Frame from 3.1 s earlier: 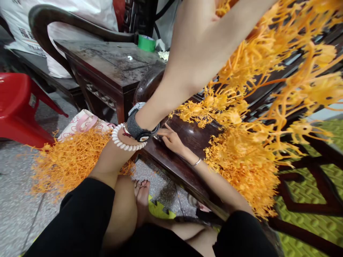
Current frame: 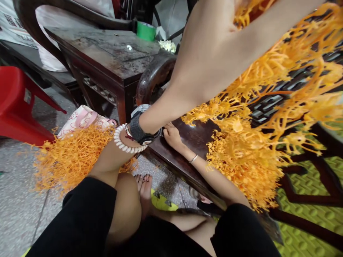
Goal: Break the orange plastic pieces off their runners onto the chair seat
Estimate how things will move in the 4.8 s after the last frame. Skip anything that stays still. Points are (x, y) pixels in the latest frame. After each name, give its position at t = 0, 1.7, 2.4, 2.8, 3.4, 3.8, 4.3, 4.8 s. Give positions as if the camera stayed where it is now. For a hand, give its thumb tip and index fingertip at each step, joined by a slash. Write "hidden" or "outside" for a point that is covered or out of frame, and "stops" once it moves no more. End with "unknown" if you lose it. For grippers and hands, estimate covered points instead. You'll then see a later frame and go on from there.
bunch of orange plastic runners with pieces: (273, 82) (276, 76) (280, 71) (272, 72) (270, 76) (280, 69) (292, 52) (306, 44)
left hand: (128, 114)/(142, 89) (191, 138)/(146, 137) (131, 114)/(149, 81) (146, 125)/(158, 97) (156, 129)/(139, 124) (164, 124)/(145, 126) (180, 128)/(164, 98) unknown

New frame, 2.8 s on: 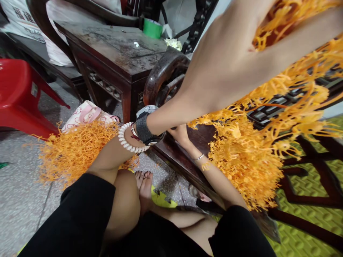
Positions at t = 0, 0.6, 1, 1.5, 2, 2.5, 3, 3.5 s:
bunch of orange plastic runners with pieces: (279, 86) (276, 87) (286, 81) (300, 68) (313, 68) (306, 65) (303, 67) (323, 65)
left hand: (156, 127)/(165, 100) (162, 130)/(144, 123) (170, 126)/(150, 126) (188, 132)/(171, 101) unknown

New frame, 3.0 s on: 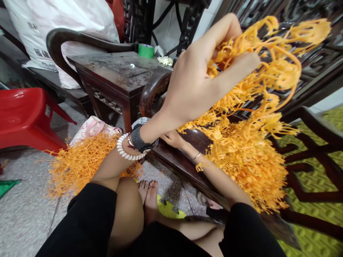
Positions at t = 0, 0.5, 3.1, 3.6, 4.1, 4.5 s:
bunch of orange plastic runners with pieces: (252, 82) (258, 83) hidden (244, 102) (238, 106) (240, 101)
left hand: (252, 76)/(211, 88) (248, 27)/(224, 57) unknown
right hand: (160, 134)/(159, 137) (167, 125)/(162, 129) (192, 159)/(183, 154) (176, 147)/(168, 141) (177, 149)/(170, 142) (171, 141)/(163, 137)

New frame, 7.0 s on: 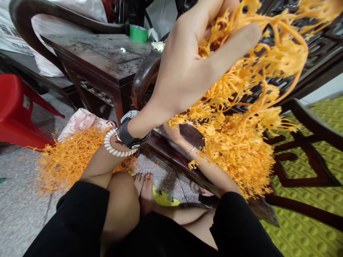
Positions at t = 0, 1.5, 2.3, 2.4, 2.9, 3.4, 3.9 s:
bunch of orange plastic runners with pieces: (244, 79) hidden hidden (335, 110) (317, 229) outside outside
right hand: (160, 117)/(159, 122) (151, 154)/(154, 145) (139, 159)/(141, 147) (140, 162)/(142, 156) unknown

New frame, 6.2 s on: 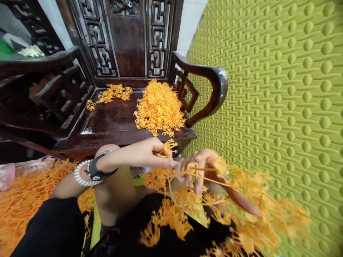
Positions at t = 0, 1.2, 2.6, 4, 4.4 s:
bunch of orange plastic runners with pieces: (206, 196) (173, 147) (156, 143) (169, 173) (165, 168)
left hand: (178, 167)/(164, 169) (142, 171)/(135, 170) (93, 131)/(104, 147) (173, 147)/(172, 150) (164, 149)/(165, 159)
right hand: (240, 203)/(201, 161) (217, 113)/(197, 123) (241, 131)/(227, 160) (173, 125)/(176, 140) (170, 104)/(181, 117)

